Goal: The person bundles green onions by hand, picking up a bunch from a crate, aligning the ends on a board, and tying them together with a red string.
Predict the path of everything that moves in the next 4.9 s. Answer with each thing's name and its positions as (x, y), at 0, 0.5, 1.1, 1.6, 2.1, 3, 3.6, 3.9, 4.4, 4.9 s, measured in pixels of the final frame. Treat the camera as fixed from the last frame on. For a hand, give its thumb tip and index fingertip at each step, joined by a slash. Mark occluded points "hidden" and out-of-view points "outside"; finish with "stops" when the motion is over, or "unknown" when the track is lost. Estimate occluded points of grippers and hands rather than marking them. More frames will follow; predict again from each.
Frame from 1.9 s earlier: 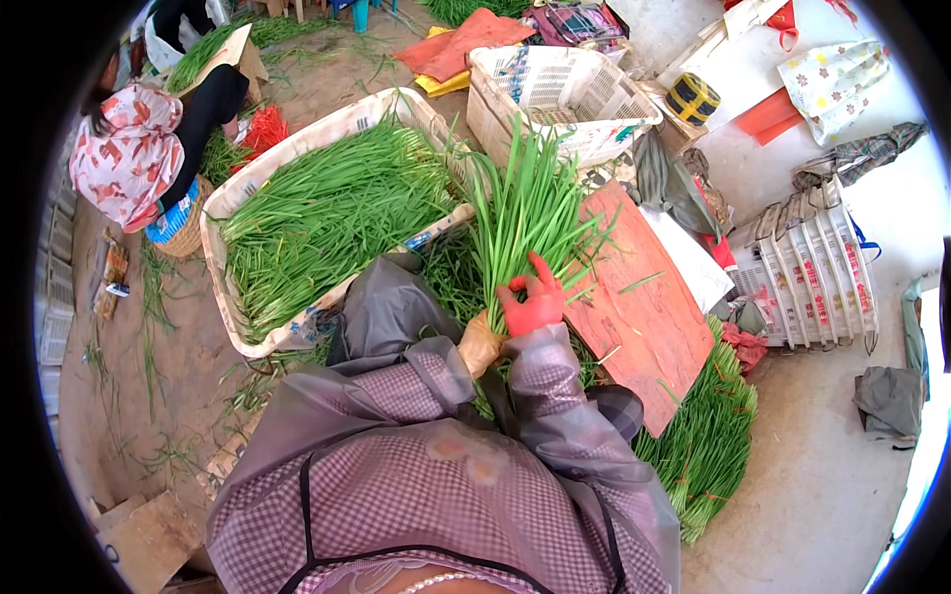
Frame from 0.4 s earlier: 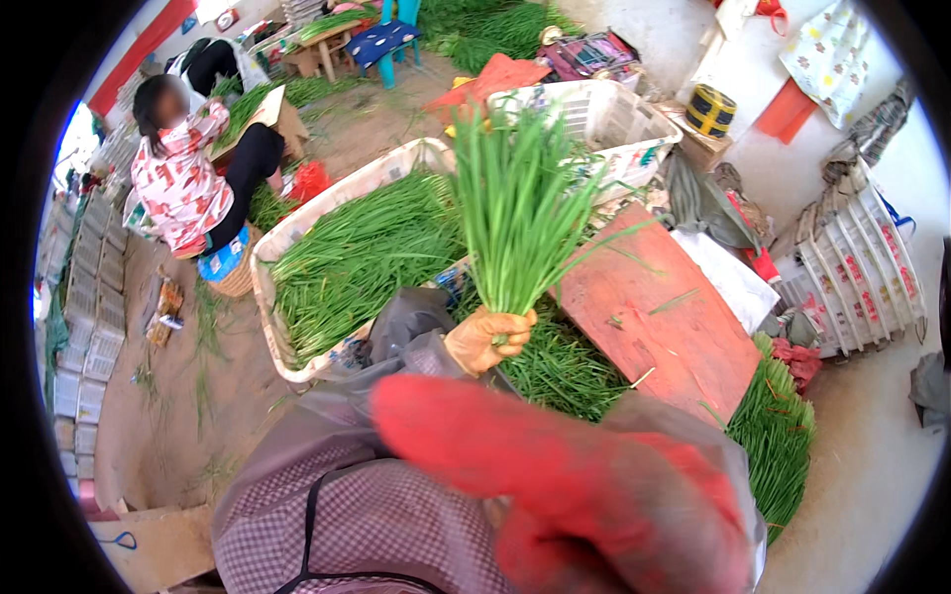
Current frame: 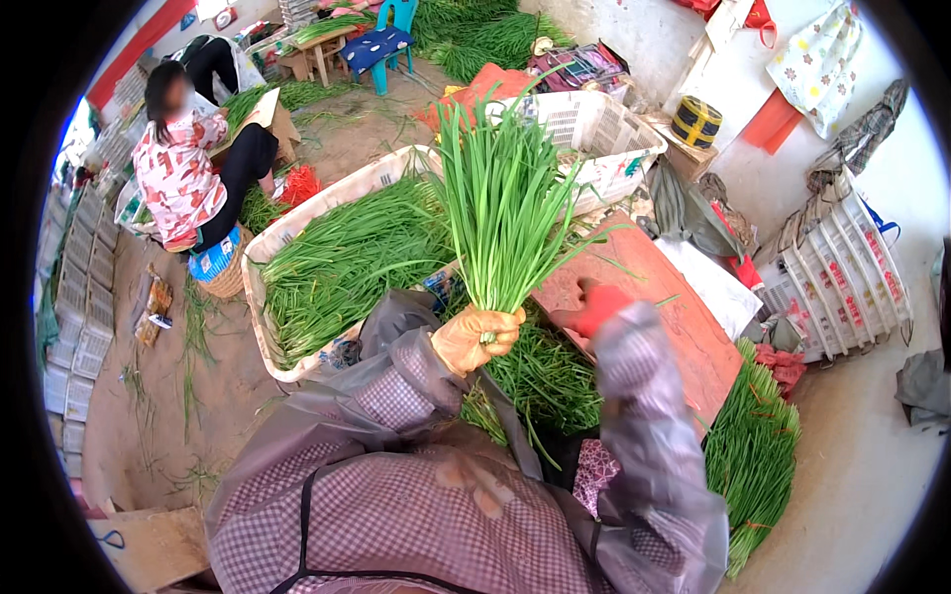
small bunch of green onions: (501, 223) (500, 225) (631, 254) (687, 278) (728, 302) (755, 325) (738, 311) (732, 319) (759, 363) (659, 324)
left hand: (504, 323)/(515, 313) (506, 343)/(513, 334) (521, 320)/(526, 295) (579, 310)/(590, 294) (619, 346)/(629, 305) (541, 344)/(532, 340) (673, 306)/(672, 302) (655, 297)/(662, 296) (472, 262)/(479, 257) (491, 293)/(494, 297)
right hand: (545, 305)/(558, 291) (541, 356)/(535, 339) (533, 294)/(545, 275) (656, 300)/(631, 266) (692, 318)/(686, 274) (732, 331)/(729, 297) (693, 315)/(700, 289) (710, 322)/(707, 301) (751, 357)/(748, 341) (641, 335)/(652, 339)

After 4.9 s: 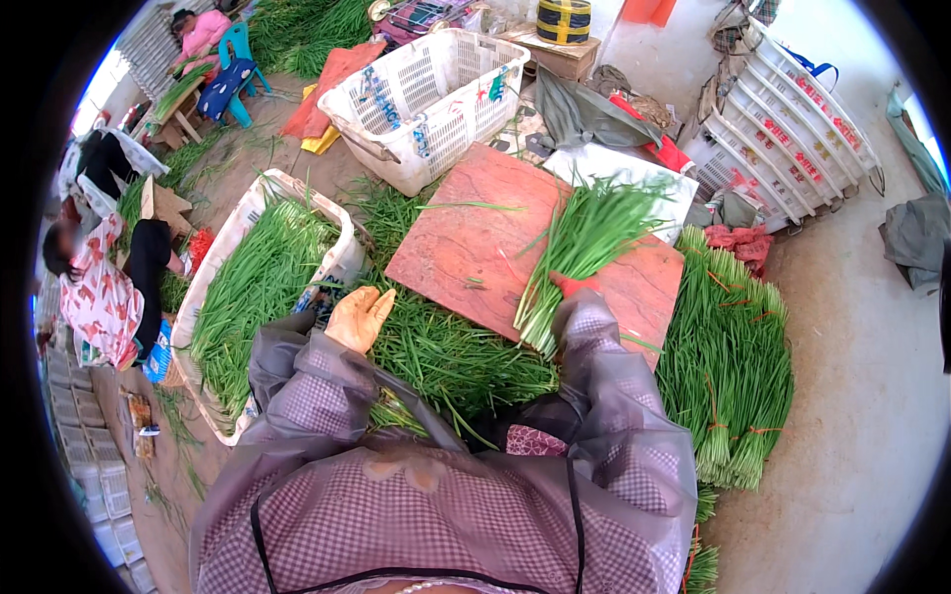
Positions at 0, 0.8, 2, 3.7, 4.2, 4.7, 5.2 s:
small bunch of green onions: (576, 252) (569, 234) stops
large bunch of green onions: hidden hidden (256, 289) (248, 287) (220, 252) (204, 223) (381, 118)
left hand: (365, 286)/(371, 288) (171, 303)/(180, 285) (221, 352)/(211, 328) (217, 311)/(229, 334) (207, 282)/(232, 260) (248, 270)/(248, 236) (375, 273)/(364, 188)
right hand: (557, 272)/(577, 270) (564, 216)/(559, 221) (313, 293)/(305, 290) (257, 299)/(255, 310) (256, 280)/(257, 264) (246, 294)/(244, 226) (358, 194)/(380, 128)

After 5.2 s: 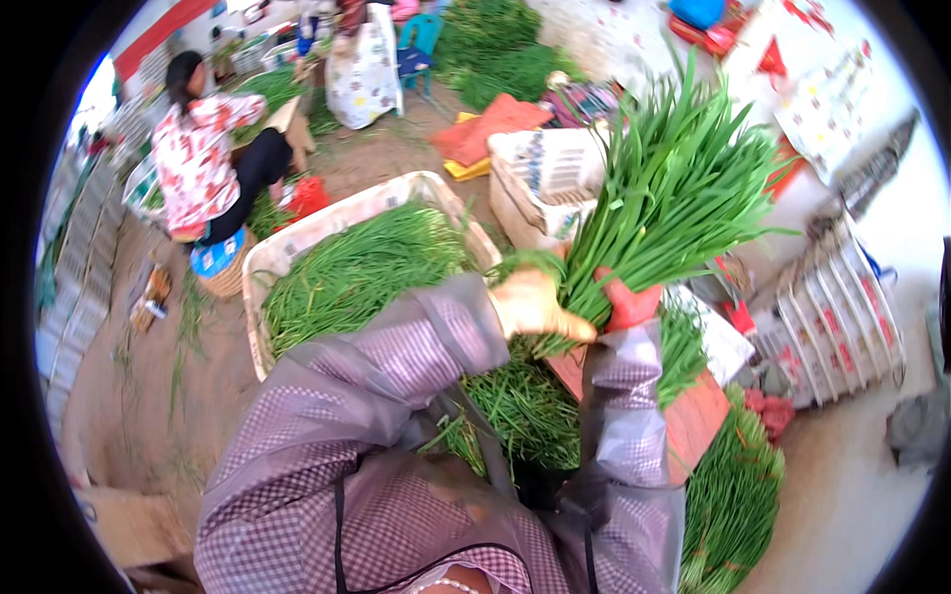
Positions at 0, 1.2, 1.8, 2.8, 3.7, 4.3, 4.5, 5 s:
large bunch of green onions: (636, 230) (480, 339) (358, 319) (363, 319) (364, 338) (361, 330) (353, 332) (353, 339)
left hand: (585, 335)/(587, 266) (506, 334)/(530, 290) (301, 255)/(308, 257) (302, 293)/(311, 294) (292, 291)/(297, 295) (293, 283)/(299, 287) (289, 288)/(293, 291) (280, 290)/(284, 296)
right hand: (598, 273)/(622, 232) (467, 328)/(455, 289) (488, 378)/(490, 371) (447, 367)/(452, 345) (428, 390)/(424, 394) (422, 393)/(399, 353) (422, 420)/(404, 408) (460, 364)/(469, 358)

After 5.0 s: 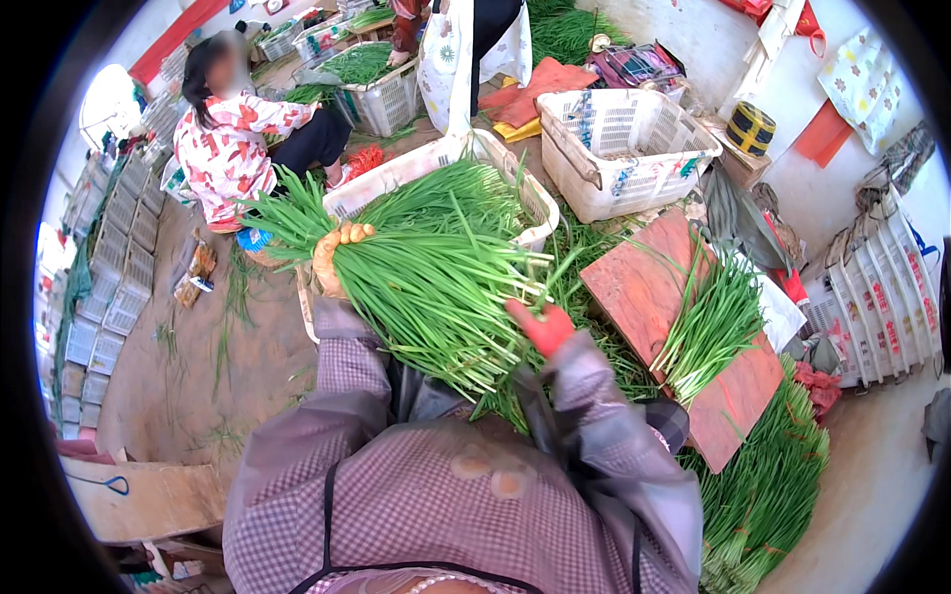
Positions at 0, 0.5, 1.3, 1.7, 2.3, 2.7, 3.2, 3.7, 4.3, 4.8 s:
large bunch of green onions: (409, 285) (406, 289) (401, 313) (393, 315) (388, 309) (416, 298) (413, 281) (417, 270) (413, 275) (407, 269)
left hand: (331, 237)/(336, 244) (330, 245)/(329, 231) (324, 252)/(328, 231) (310, 251)/(316, 232) (302, 250)/(309, 231) (329, 227)/(335, 209) (335, 225)/(341, 233) (349, 216)/(353, 223) (341, 233)/(349, 235) (340, 239)/(348, 239)
right hand: (520, 311)/(529, 308) (541, 313)/(537, 297) (547, 323)/(535, 330) (541, 338)/(550, 313) (556, 361)/(561, 323) (511, 342)/(493, 349) (541, 340)/(529, 338) (487, 335)/(483, 302) (560, 382)/(569, 344) (543, 338)/(542, 308)

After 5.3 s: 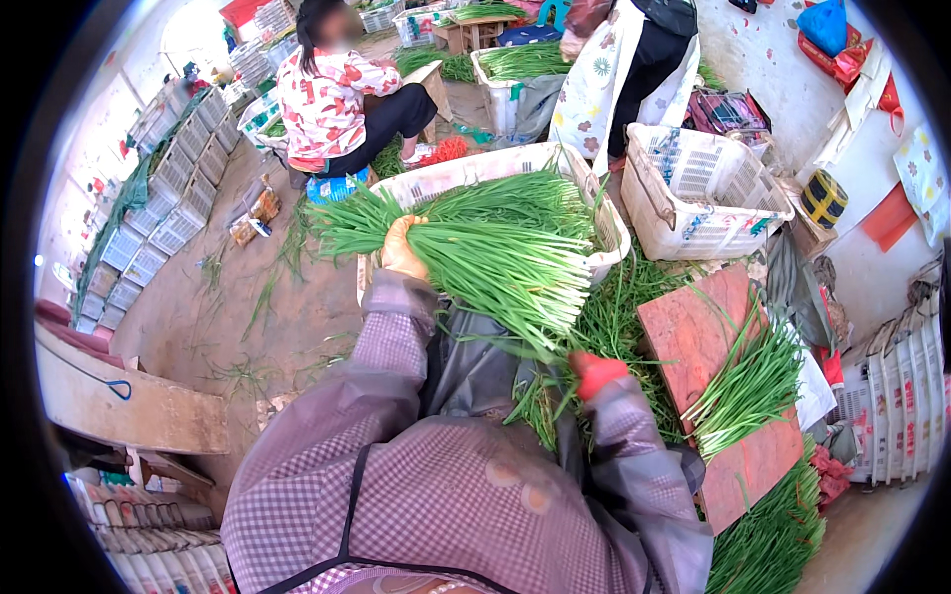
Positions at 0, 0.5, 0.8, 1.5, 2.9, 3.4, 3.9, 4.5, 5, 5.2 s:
large bunch of green onions: (475, 264) (475, 266) (476, 271) (465, 270) (468, 280) (465, 276) (458, 287) stops
left hand: (410, 218)/(415, 219) (408, 220)/(415, 221) (408, 224)/(416, 222) (396, 231)/(400, 228) (399, 221)/(400, 214) (400, 222)/(401, 211) (387, 234)/(387, 224) (391, 228)/(391, 213) (375, 228)/(378, 214) (381, 226)/(384, 211)
right hand: (580, 381)/(577, 366) (545, 308)/(557, 297) (528, 348)/(530, 352) (598, 353)/(592, 342) (630, 399)/(638, 387) (512, 328)/(514, 328) (589, 375)/(588, 369) (533, 311)/(540, 306) (591, 374)/(604, 356) (558, 329)/(556, 311)

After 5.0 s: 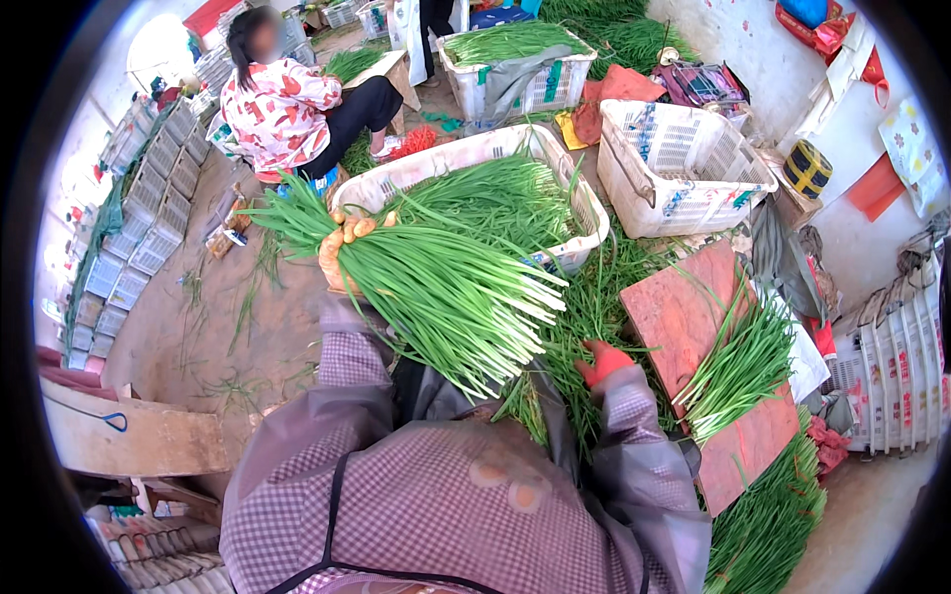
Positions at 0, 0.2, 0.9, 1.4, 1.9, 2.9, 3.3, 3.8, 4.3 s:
large bunch of green onions: (425, 282) (428, 285) (426, 308) (430, 317) (433, 284) (416, 266) (420, 271) (447, 282) (435, 272)
left hand: (339, 237)/(340, 221) (344, 234)/(346, 218) (347, 248)/(351, 229) (356, 251)/(359, 233) (356, 221)/(358, 216) (382, 211)/(400, 198) (386, 211)/(401, 201) (392, 213)/(398, 209) (359, 224)/(367, 226)
right hand: (576, 364)/(588, 343) (538, 322)/(535, 303) (560, 330)/(545, 324) (524, 328)/(525, 264) (563, 361)/(559, 369) (425, 274)/(424, 274) (434, 266)/(431, 256) (520, 273)/(495, 276) (515, 410)/(508, 411)

